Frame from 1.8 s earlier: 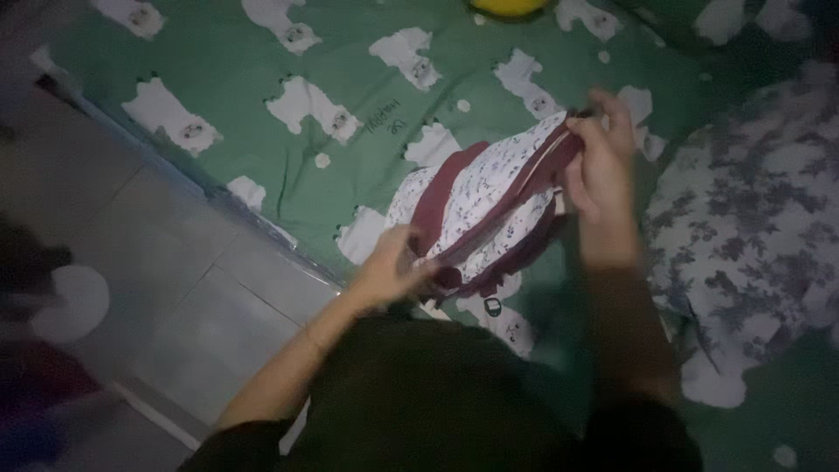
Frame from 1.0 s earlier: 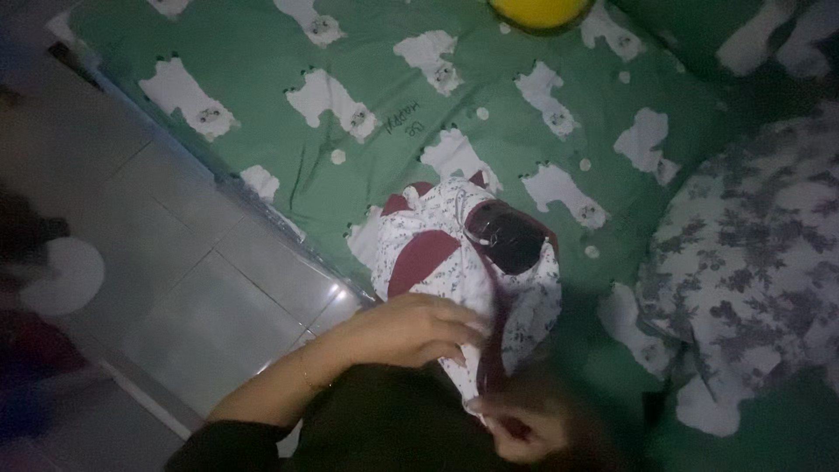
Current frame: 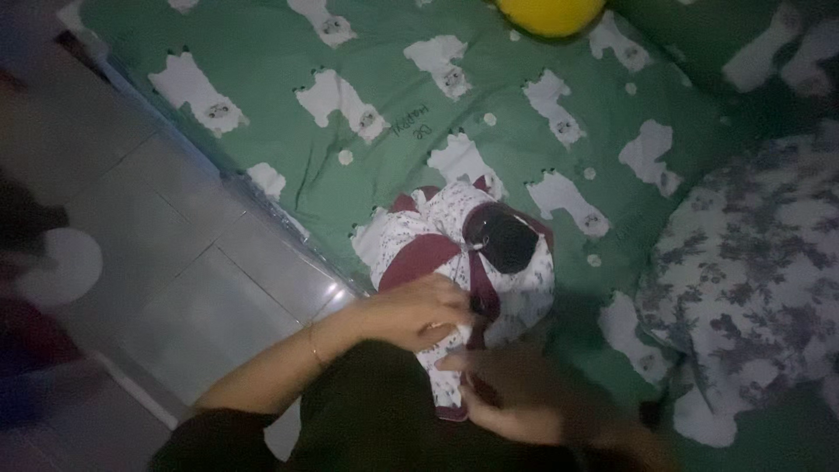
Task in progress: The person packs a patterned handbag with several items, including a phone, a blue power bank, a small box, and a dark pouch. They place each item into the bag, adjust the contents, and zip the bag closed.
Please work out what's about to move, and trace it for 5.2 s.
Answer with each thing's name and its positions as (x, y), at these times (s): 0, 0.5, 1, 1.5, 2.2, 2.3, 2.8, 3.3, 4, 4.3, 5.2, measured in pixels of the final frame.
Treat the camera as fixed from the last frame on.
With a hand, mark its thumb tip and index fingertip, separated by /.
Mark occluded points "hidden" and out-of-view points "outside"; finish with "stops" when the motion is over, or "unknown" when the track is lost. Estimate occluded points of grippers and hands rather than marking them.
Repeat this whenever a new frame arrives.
white floral bag with maroon trim: (461, 269) (458, 270) (451, 265) (449, 283) (424, 242) (410, 237) (411, 245) (410, 231) (418, 240) (417, 243) (409, 245)
left hand: (447, 325)/(467, 321) (428, 313)/(454, 309) (447, 317)/(467, 315) (428, 222)/(441, 202) (349, 230)/(342, 218) (343, 228)/(334, 220) (410, 197)/(404, 188) (393, 179)/(389, 177) (427, 204)/(436, 184) (420, 203)/(426, 198) (412, 193)/(411, 192)
right hand: (469, 404)/(450, 372) (478, 288)/(484, 285) (478, 255)/(482, 244) (449, 239)/(442, 221) (417, 212)/(406, 204) (439, 197)/(429, 189) (445, 209)/(437, 201) (454, 203)/(460, 200) (439, 221)/(447, 187) (442, 229)/(450, 218) (414, 222)/(429, 216)

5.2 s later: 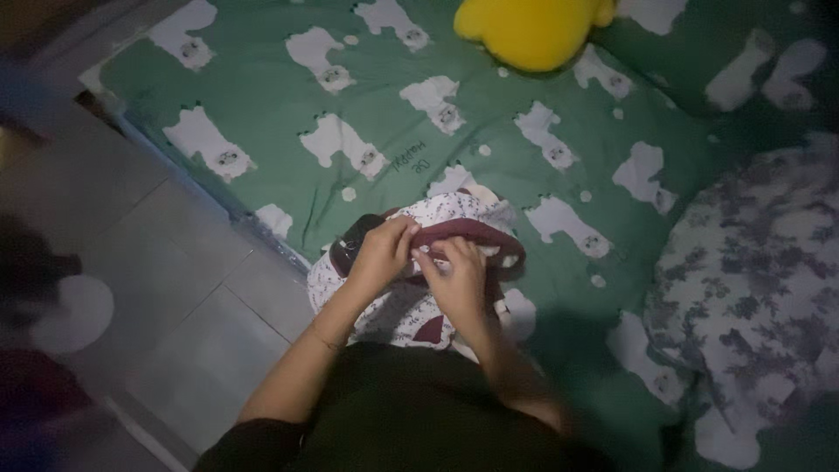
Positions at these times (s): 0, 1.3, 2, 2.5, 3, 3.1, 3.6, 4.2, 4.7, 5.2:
white floral bag with maroon trim: (414, 278) (428, 268) (410, 276) (413, 274) (415, 277) (416, 280) (412, 285) stops
left hand: (415, 228)/(414, 227) (417, 243)/(407, 230) (395, 247)/(387, 226) (395, 230)/(395, 217) (408, 267)/(401, 247) (417, 286)/(413, 260) (418, 260)/(409, 265) (408, 253)/(400, 254) (400, 253)/(396, 257) (387, 220)/(382, 238)
right hand: (418, 256)/(433, 249) (475, 213)/(484, 215) (402, 240)/(413, 235) (437, 236)/(442, 233) (443, 265)/(448, 266) (434, 277)/(443, 278) (421, 286)/(431, 282) (477, 273)/(488, 265) (492, 261)/(480, 263) (499, 269)/(495, 267)

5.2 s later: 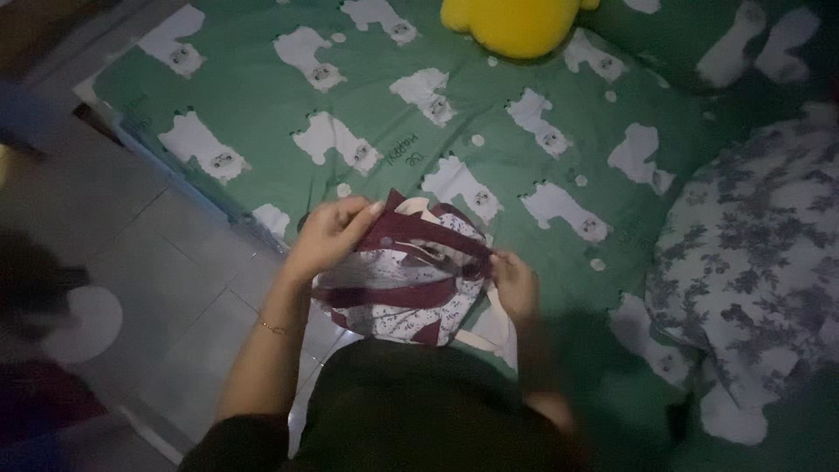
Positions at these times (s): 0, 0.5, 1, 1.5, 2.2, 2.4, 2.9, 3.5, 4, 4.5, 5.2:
left hand: (375, 208)/(372, 227) (349, 208)/(356, 225) (383, 223)/(382, 232) (405, 228)/(399, 232) (408, 258)/(392, 231) (408, 263)/(394, 244) (396, 267)/(392, 255) (393, 268)/(385, 260) (415, 277)/(398, 262) (418, 267)/(402, 258) (412, 259)/(400, 249)
right hand: (494, 254)/(490, 253) (486, 208)/(483, 206) (445, 276)/(450, 259) (414, 258)/(423, 251) (455, 242)/(448, 250) (459, 242)/(448, 253) (455, 254)/(451, 252) (438, 262)/(437, 265) (449, 256)/(444, 259) (445, 255)/(444, 259) (459, 249)/(452, 253)

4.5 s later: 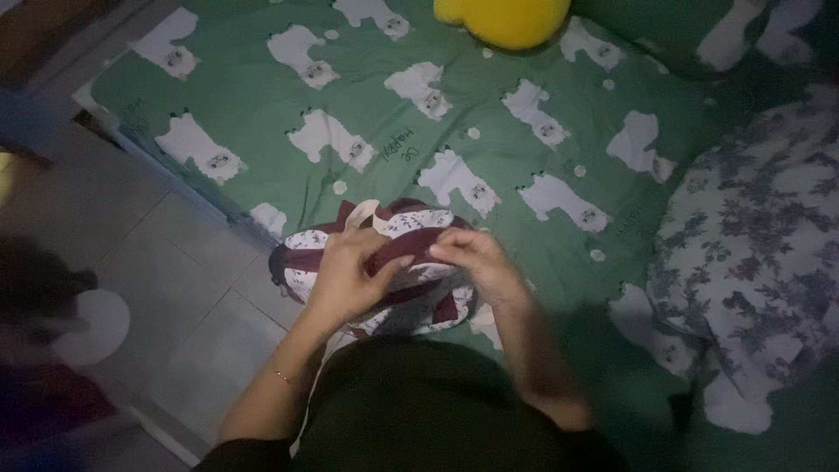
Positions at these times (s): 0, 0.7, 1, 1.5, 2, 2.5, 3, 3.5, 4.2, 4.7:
left hand: (407, 263)/(391, 255) (400, 255)/(389, 245) (405, 254)/(390, 244) (376, 250)/(366, 243) (357, 250)/(349, 245) (366, 249)/(357, 245) (386, 253)/(380, 240) (401, 262)/(386, 250) (405, 269)/(397, 253) (396, 213)/(386, 194)
right hand: (437, 251)/(436, 255) (451, 244)/(444, 249) (461, 246)/(455, 248) (456, 252)/(450, 254) (455, 258)/(450, 260) (463, 265)/(461, 268) (467, 273)/(464, 274) (476, 271)/(473, 271) (461, 282)/(462, 262) (464, 292)/(470, 291)

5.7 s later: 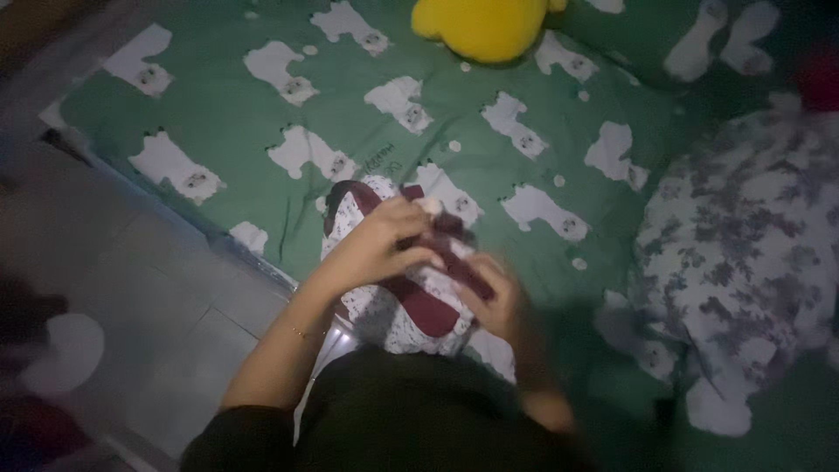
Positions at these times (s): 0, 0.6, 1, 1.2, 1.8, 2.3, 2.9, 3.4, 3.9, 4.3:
white floral bag with maroon trim: (400, 269) (410, 267) (400, 253) (396, 250) (409, 237) (409, 233) (410, 236) (411, 236) (424, 247) (428, 248)
left hand: (433, 265)/(428, 247) (378, 230)/(347, 200) (457, 322)/(435, 288) (464, 323)/(439, 300) (444, 313)/(431, 300) (435, 309)/(433, 303) (430, 304)/(429, 304) (434, 303)/(429, 300) (435, 306)/(435, 300) (435, 311)/(435, 306)
right hand: (455, 289)/(465, 265) (487, 258)/(476, 252) (458, 219)/(457, 215) (449, 205)/(452, 200) (451, 259)/(468, 261) (454, 298)/(460, 301) (444, 321)/(449, 307) (446, 315)/(454, 302) (455, 299)/(461, 285) (451, 313)/(458, 294)

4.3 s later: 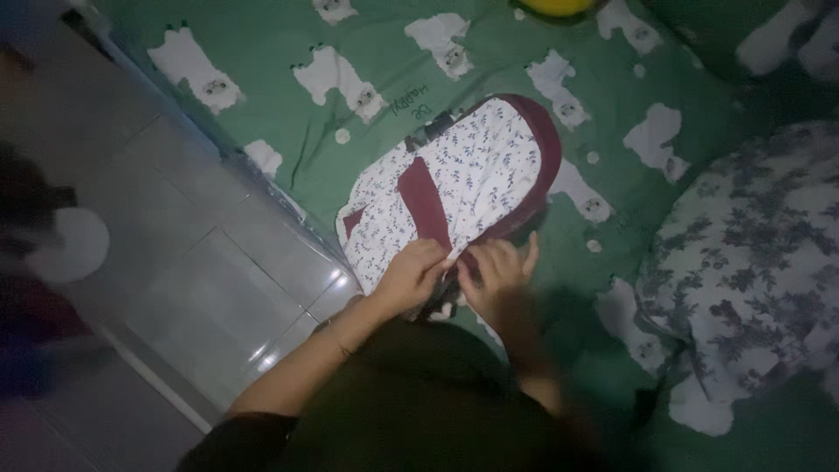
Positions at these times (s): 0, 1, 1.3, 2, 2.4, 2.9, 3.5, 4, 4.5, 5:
white floral bag with maroon trim: (448, 197) (463, 222) (440, 202) (460, 207) (464, 217) (465, 203) stops
left hand: (445, 263)/(445, 258) (469, 317)/(473, 288) (403, 288)/(407, 237) (386, 225)/(391, 205) (425, 300)/(444, 266) (438, 292)/(445, 255) (446, 251)/(436, 249) (447, 249)/(441, 250) stops
right hand: (460, 267)/(472, 250) (531, 243)/(560, 235) (504, 209)/(516, 196) (523, 225)/(534, 224) (525, 282)/(534, 278) (519, 251)/(518, 252) (496, 255)/(495, 259) (448, 268)/(457, 253) (460, 266)/(475, 264) (477, 267)/(486, 258)

